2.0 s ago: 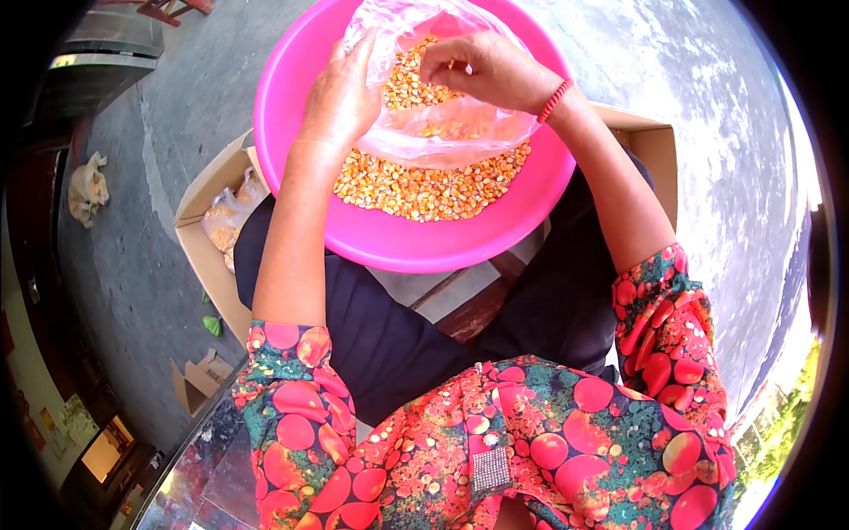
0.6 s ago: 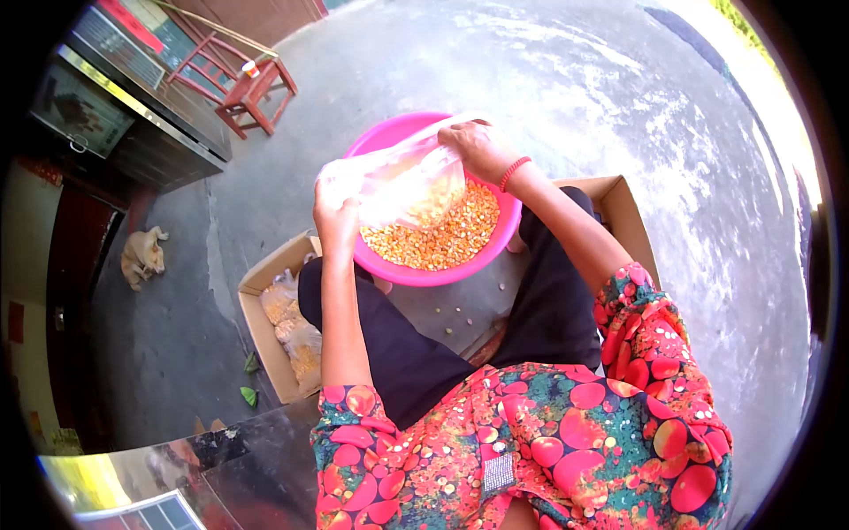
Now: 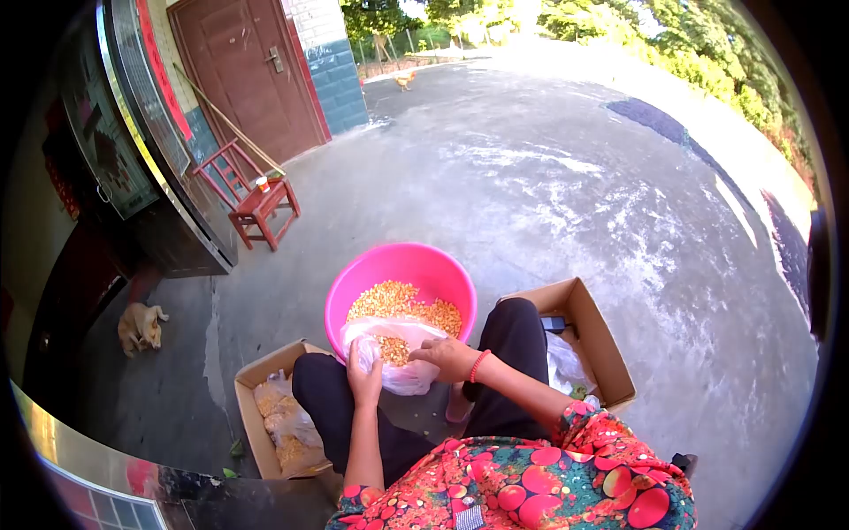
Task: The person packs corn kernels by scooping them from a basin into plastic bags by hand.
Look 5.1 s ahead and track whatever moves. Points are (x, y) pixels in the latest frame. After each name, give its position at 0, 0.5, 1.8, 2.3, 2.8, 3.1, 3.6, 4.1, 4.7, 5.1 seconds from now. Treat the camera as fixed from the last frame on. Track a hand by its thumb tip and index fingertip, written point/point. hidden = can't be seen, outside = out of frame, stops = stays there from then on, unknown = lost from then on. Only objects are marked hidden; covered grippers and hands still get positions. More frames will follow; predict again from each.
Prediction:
translucent plastic bag with corn kernels: (395, 354) (399, 342) (414, 338) (417, 338) (416, 335) (417, 335) (417, 333) stops
left hand: (378, 358)/(357, 339) (408, 364)/(374, 335) (418, 368)/(408, 360) (433, 378)/(411, 360) (421, 368)/(409, 357) (418, 368)/(410, 357) (417, 367)/(412, 353) (427, 366)/(413, 356) (420, 364)/(412, 354) (419, 362)/(415, 348)
right hand: (434, 373)/(413, 359) (442, 343)/(444, 339) (444, 341)/(450, 340) (447, 341)/(452, 340) (447, 341)/(453, 339) stops

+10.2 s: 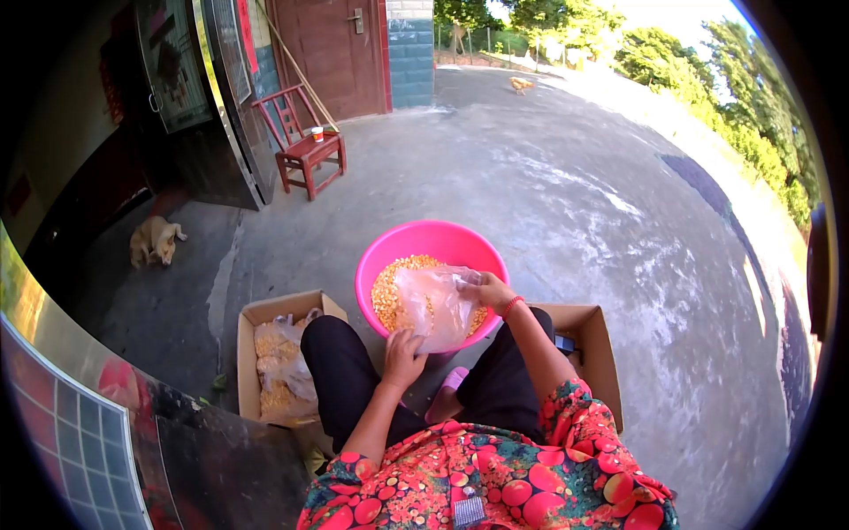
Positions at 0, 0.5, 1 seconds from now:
left hand: (423, 351)/(421, 339) (425, 346)/(420, 332) (394, 320)/(391, 302)
right hand: (461, 277)/(459, 266) (471, 281)/(469, 276) (505, 316)/(507, 309)

